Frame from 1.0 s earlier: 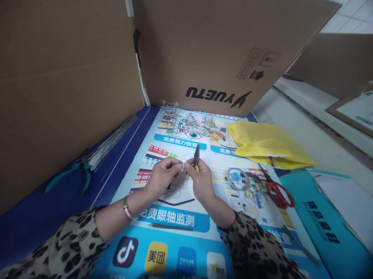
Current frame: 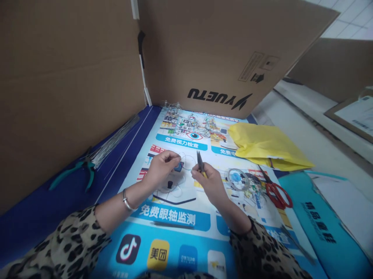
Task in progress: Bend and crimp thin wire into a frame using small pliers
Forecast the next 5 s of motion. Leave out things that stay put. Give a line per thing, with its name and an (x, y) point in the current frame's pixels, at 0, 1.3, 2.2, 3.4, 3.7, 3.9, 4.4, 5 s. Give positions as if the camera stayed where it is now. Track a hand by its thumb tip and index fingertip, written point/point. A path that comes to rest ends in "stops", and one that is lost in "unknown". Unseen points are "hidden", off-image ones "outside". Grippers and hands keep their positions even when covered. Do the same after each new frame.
yellow-handled needle-nose pliers: (201, 165) (173, 232) (172, 235) (197, 201) (196, 202) (197, 203) (201, 191) (201, 191)
small thin wire frame: (183, 160) (169, 154) (168, 153) (164, 144) (171, 152) (173, 161) (187, 182) hidden
left hand: (180, 158)/(180, 159) (169, 152)/(167, 152) (165, 152)/(165, 151) (162, 144)/(162, 146) (168, 151)/(169, 153) (172, 160)/(171, 161) (182, 188)/(182, 192) (193, 197)/(193, 196)
right hand: (193, 172)/(194, 173) (175, 247)/(176, 229) (181, 233)/(180, 233) (196, 209)/(194, 211) (196, 210)/(196, 213) (195, 212)/(196, 214) (195, 201)/(198, 202) (197, 205)/(200, 203)

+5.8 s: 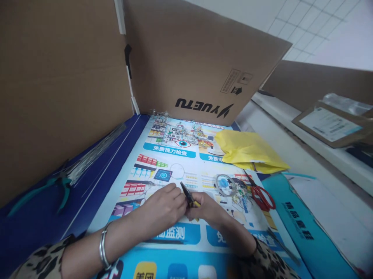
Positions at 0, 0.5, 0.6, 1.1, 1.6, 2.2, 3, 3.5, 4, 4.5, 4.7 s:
yellow-handled needle-nose pliers: (189, 198) (186, 188) (183, 183) (176, 165) (176, 159) (176, 161) (183, 153) stops
left hand: (182, 207)/(183, 206) (177, 197)/(177, 198) (173, 190)/(173, 192) (165, 171)/(167, 173) (165, 165)/(168, 167) (166, 166)/(169, 167) (166, 157)/(171, 159) (170, 158)/(170, 160) stops
right hand: (188, 215)/(187, 210) (184, 203)/(184, 199) (182, 196)/(181, 193) (178, 170)/(175, 172) (179, 162)/(175, 162) (178, 163)/(176, 163) (175, 159)/(176, 159) stops

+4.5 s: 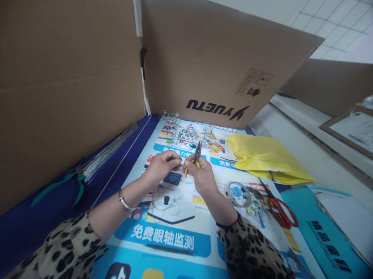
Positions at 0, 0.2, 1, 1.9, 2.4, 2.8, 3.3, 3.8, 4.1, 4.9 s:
yellow-handled needle-nose pliers: (197, 155) (197, 155) (198, 154) (189, 176) (172, 248) (167, 263) (171, 254) (171, 256) (171, 255) (186, 228)
small thin wire frame: (183, 162) (183, 162) (183, 162) (159, 155) (153, 154) (156, 157) (157, 157) (158, 158) (162, 160) (150, 156)
left hand: (183, 160)/(180, 162) (183, 160)/(181, 162) (183, 162)/(181, 164) (157, 155)/(156, 157) (151, 152)/(151, 153) (152, 155)/(152, 153) (156, 156)/(153, 155) (159, 157)/(155, 155) (160, 157)/(157, 155) (150, 155)/(148, 158)
right hand: (185, 161)/(188, 160) (185, 162)/(188, 160) (185, 161)/(188, 160) (182, 182)/(182, 183) (174, 273)/(176, 244) (171, 253)/(176, 255) (177, 256)/(179, 249) (180, 248)/(181, 253) (180, 248)/(180, 250) (186, 238)/(182, 236)

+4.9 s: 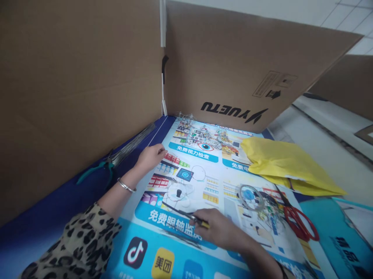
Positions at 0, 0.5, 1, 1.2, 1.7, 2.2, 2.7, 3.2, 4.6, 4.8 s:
yellow-handled needle-nose pliers: (196, 219) (214, 181) (216, 166) (215, 167) (212, 171) (212, 169) (212, 168) (213, 168) (217, 164) (218, 164)
small thin wire frame: (166, 152) (191, 167) (200, 162) (202, 166) (203, 170) (204, 169) stops
left hand: (166, 151)/(164, 154) (186, 164)/(189, 168) (193, 163)/(193, 166) (195, 167)/(192, 170) (195, 169)/(193, 172) (194, 167)/(194, 170) (191, 167)/(194, 169) (194, 166)/(193, 168) (200, 164)/(200, 166) (201, 164)/(201, 165)
right hand: (196, 228)/(191, 226) (209, 194)/(207, 192) (211, 175)/(210, 176) (210, 176)/(209, 177) (208, 178)/(206, 178) (208, 177)/(205, 175) (207, 177)/(206, 175) (207, 177)/(207, 174) (207, 171)/(209, 169) (207, 170)/(209, 169)

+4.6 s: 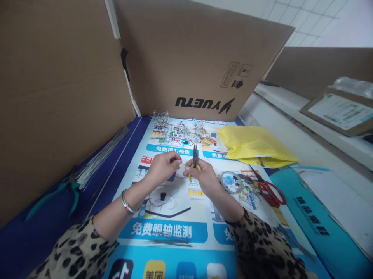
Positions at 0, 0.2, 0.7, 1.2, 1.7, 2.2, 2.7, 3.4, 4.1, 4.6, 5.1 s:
yellow-handled needle-nose pliers: (195, 159) (196, 158) (195, 160) (195, 160) (193, 161) (176, 237) (173, 245) (171, 235) (170, 244) (180, 220) (186, 194)
small thin wire frame: (182, 164) (183, 164) (182, 166) (182, 166) (174, 155) (143, 155) (141, 159) (137, 143) (148, 151) (163, 169) hidden
left hand: (179, 162)/(180, 164) (180, 161)/(180, 163) (182, 161)/(182, 163) (182, 162)/(181, 163) (171, 156)/(171, 158) (140, 159)/(141, 159) (140, 159)/(139, 164) (134, 144)/(134, 149) (145, 151)/(143, 158) (162, 170)/(161, 171) unknown
right hand: (186, 168)/(188, 165) (186, 167)/(189, 165) (185, 167)/(188, 165) (185, 167)/(188, 165) (185, 168)/(186, 167) (177, 253)/(172, 234) (176, 270)/(173, 242) (174, 243)/(172, 231) (184, 242)/(179, 243) (185, 233)/(182, 234) (184, 212)/(184, 202)

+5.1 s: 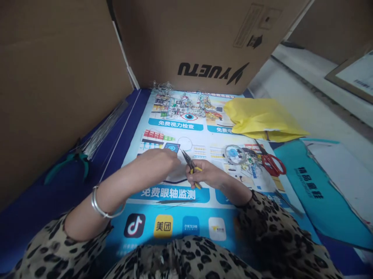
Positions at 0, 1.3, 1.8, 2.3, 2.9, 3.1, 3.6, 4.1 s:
yellow-handled needle-nose pliers: (191, 164) (199, 136) (199, 137) (197, 143) (202, 150) (197, 144) (179, 128) (169, 117)
right hand: (189, 179)/(189, 172) (195, 142)/(195, 144) (195, 146)/(195, 145) (195, 153)/(195, 151) (195, 158)/(201, 156) (193, 151)/(196, 151) (174, 137)/(177, 137) (169, 127)/(168, 126)

